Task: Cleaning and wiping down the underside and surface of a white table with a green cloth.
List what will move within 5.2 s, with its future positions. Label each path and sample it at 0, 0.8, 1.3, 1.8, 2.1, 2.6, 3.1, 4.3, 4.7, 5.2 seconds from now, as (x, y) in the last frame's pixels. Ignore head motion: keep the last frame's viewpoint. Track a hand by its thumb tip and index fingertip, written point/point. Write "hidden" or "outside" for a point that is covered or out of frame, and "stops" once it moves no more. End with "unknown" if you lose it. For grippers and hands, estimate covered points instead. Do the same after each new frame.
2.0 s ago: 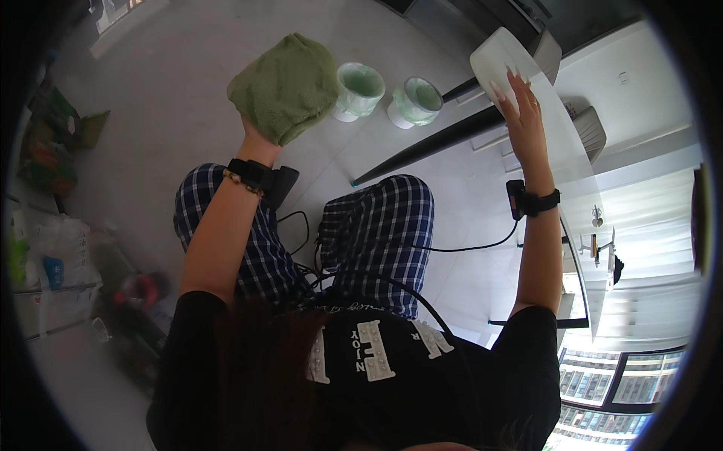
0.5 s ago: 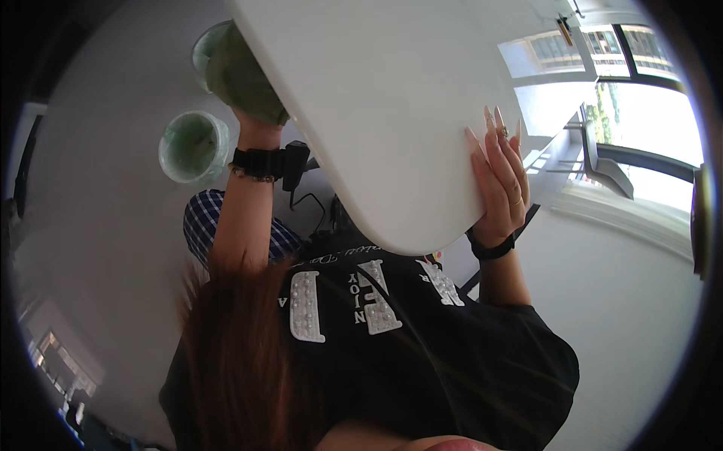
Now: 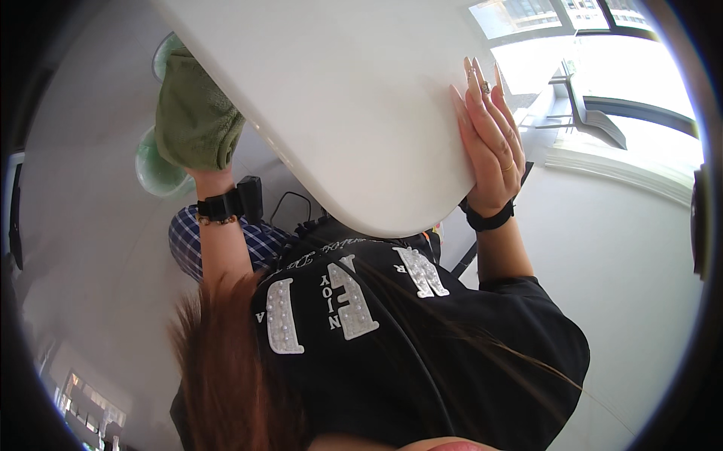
green cloth: (197, 113) (279, 61) (305, 58) (298, 25) outside outside outside outside outside (235, 98)
left hand: (174, 125)/(183, 97) (274, 90)/(309, 51) (325, 104)/(302, 24) (316, 58)/outside (321, 9)/outside unknown
right hand: (452, 122)/(457, 121) (310, 229)/(278, 130) (339, 205)/(221, 182) (314, 188)/(231, 119) (316, 183)/(240, 114) (350, 203)/(246, 173) (380, 213)/(319, 163) (361, 224)/(258, 198) (335, 230)/(281, 178) (324, 218)/(228, 199)

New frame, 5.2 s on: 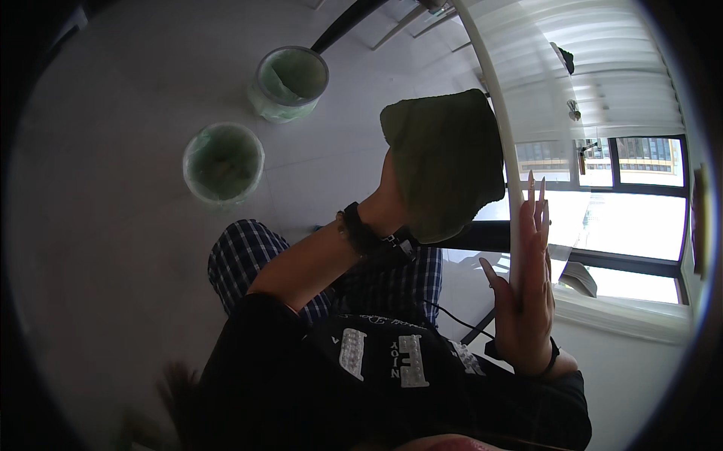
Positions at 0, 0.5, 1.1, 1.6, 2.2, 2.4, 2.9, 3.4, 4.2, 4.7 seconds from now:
green cloth: (443, 160) (378, 125) hidden hidden hidden hidden hidden hidden (93, 20) hidden
left hand: (422, 127)/(470, 128) (349, 112)/(386, 90) unknown
right hand: (502, 272)/(528, 224) (501, 261)/(502, 224) (442, 220)/(436, 199) (358, 172)/(346, 137) (349, 157)/(331, 126) (347, 154)/(331, 124) (349, 152)/(335, 124) (361, 150)/(348, 127) (451, 201)/(448, 180) (303, 387)/(303, 368)

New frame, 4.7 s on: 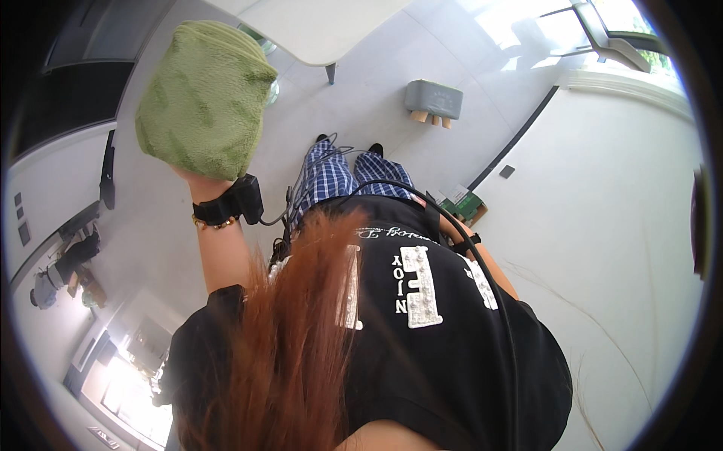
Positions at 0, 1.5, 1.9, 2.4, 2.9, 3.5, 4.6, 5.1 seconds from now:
green cloth: (206, 99) (343, 111) (335, 93) (334, 106) (340, 103) (334, 103) hidden hidden
small gray stool with cartoon seat: (433, 101) (423, 80) (416, 94) (417, 106) (414, 119) (406, 136) (227, 187) (227, 187)
left hand: (154, 119)/(178, 80) (274, 87)/(315, 77) (274, 56)/(309, 49) (274, 49)/(310, 46) (271, 45)/(306, 43) (257, 46)/(294, 43) unknown
right hand: (417, 209)/(414, 198) (410, 72)/(432, 48) (403, 114)/(415, 81) (399, 132)/(412, 107) (390, 157)/(412, 132) (373, 150)/(399, 136) (245, 254)/(296, 231) (82, 203)/(106, 148)

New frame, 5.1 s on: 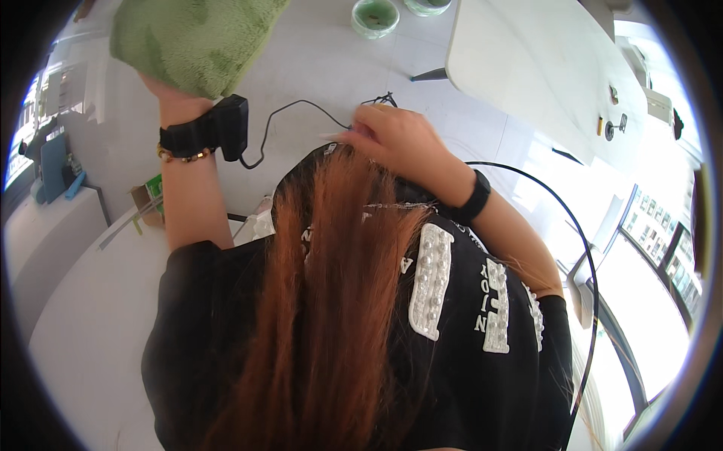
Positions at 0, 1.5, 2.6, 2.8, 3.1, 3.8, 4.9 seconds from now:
green cloth: hidden hidden (246, 38) (250, 36) (255, 36) (275, 29) outside
right hand: (354, 143)/(376, 139) (304, 178)/(327, 165) (309, 169)/(312, 165) (307, 160)/(319, 163) (326, 154)/(347, 168) (447, 230)/(457, 233) (441, 217)/(447, 212)

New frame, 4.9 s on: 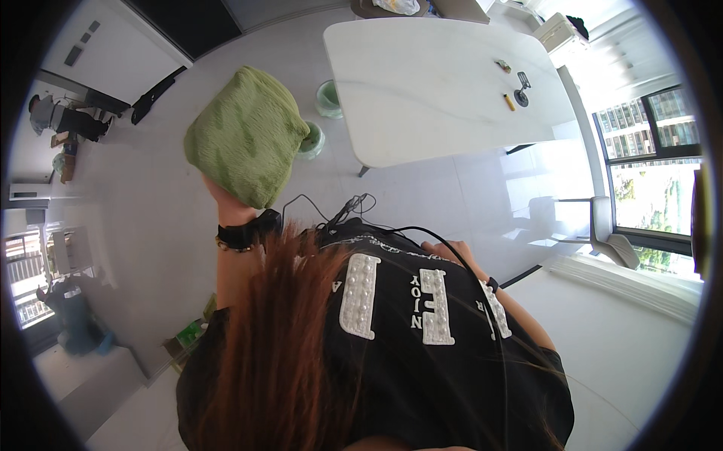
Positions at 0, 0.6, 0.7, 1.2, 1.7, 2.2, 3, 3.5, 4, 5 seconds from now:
green cloth: (245, 135) (254, 142) (260, 137) (243, 154) (244, 156) (185, 93) (147, 108) (109, 113) (121, 89) (188, 32)
left hand: (206, 141)/(235, 111) (220, 143)/(245, 119) (225, 137)/(249, 115) (204, 159)/(227, 130) (201, 161)/(226, 130) (127, 92)/(154, 59) (109, 113)/(126, 94) (86, 123)/(96, 101) (99, 99)/(112, 81) (174, 27)/(190, 20)
right hand: (427, 260)/(430, 254) (430, 271)/(434, 273) (434, 264)/(436, 265) (405, 233)/(406, 233) (356, 236)/(363, 232) (409, 249)/(410, 243) (297, 216)/(287, 191) (185, 159)/(188, 168) (214, 115)/(213, 113) (349, 118)/(383, 117)

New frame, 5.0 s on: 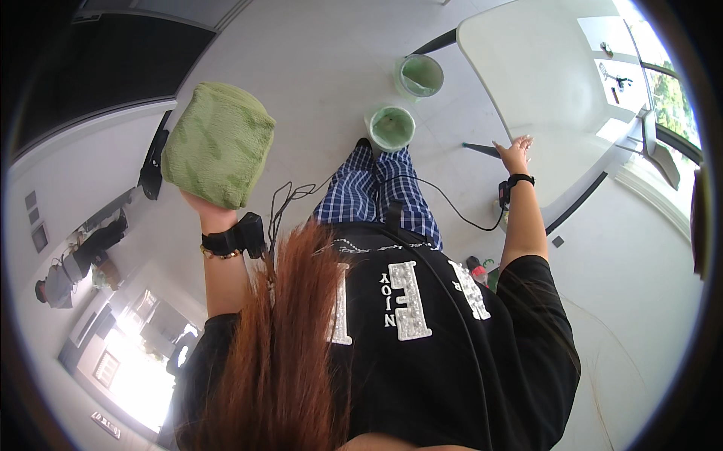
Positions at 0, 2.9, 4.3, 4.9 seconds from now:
green cloth: (218, 143) (227, 147) (474, 34) (457, 35)
left hand: (176, 154)/(198, 120) (187, 161)/(208, 125) (493, 45)/(490, 23) (461, 32)/(460, 30)
right hand: (493, 144)/(525, 135) (482, 132)/(518, 141) (505, 116)/(512, 96) (508, 111)/(513, 95)

